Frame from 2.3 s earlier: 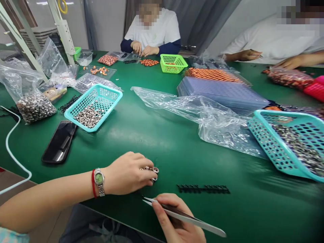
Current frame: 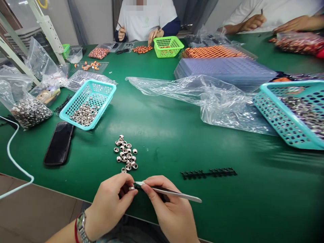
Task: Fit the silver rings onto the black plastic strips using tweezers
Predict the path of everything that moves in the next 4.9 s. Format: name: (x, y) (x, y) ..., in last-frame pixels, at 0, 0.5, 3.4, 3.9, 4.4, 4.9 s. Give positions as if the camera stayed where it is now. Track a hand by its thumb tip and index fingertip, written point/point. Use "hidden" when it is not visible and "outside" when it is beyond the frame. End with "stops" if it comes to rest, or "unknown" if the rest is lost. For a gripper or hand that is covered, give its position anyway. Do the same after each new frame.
metal tweezers: (169, 192) (199, 209) hidden hidden (167, 195) (166, 191)
black plastic strip: (140, 188) (146, 188) (127, 192) (127, 192) (127, 192) hidden
silver ring: (132, 188) (136, 188) (142, 202) (109, 154) hidden hidden
left hand: (132, 188)/(134, 190) (141, 190)/(141, 185) (155, 224)/(145, 202) (112, 154)/(111, 151) (126, 174)/(129, 177) (135, 194)/(135, 200)
right hand: (143, 181)/(143, 188) (166, 192)/(165, 197) unknown

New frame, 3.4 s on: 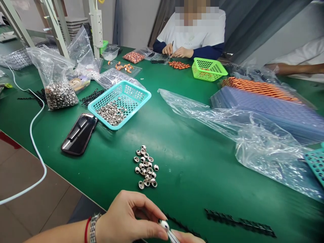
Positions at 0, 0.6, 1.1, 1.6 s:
silver ring: (165, 225) (137, 158) hidden hidden
left hand: outside/(166, 225) (143, 160)/(138, 156) (140, 184)/(143, 188) (147, 209)/(147, 216)

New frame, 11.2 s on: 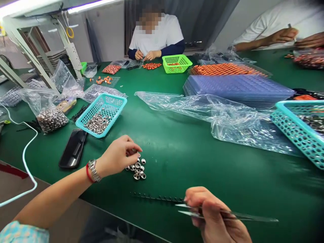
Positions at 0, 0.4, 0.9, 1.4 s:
metal tweezers: (227, 215) (188, 202) (186, 202) (198, 208)
black plastic strip: (161, 198) (155, 199) (153, 197) (154, 197)
silver ring: (139, 155) (147, 200) (146, 196) (143, 192)
left hand: (137, 156)/(140, 154) (145, 205)/(151, 201) (145, 199)/(147, 198) (144, 197)/(143, 192)
right hand: (204, 198)/(190, 209) (160, 190)/(163, 198) (158, 188)/(160, 199) (166, 194)/(166, 202)

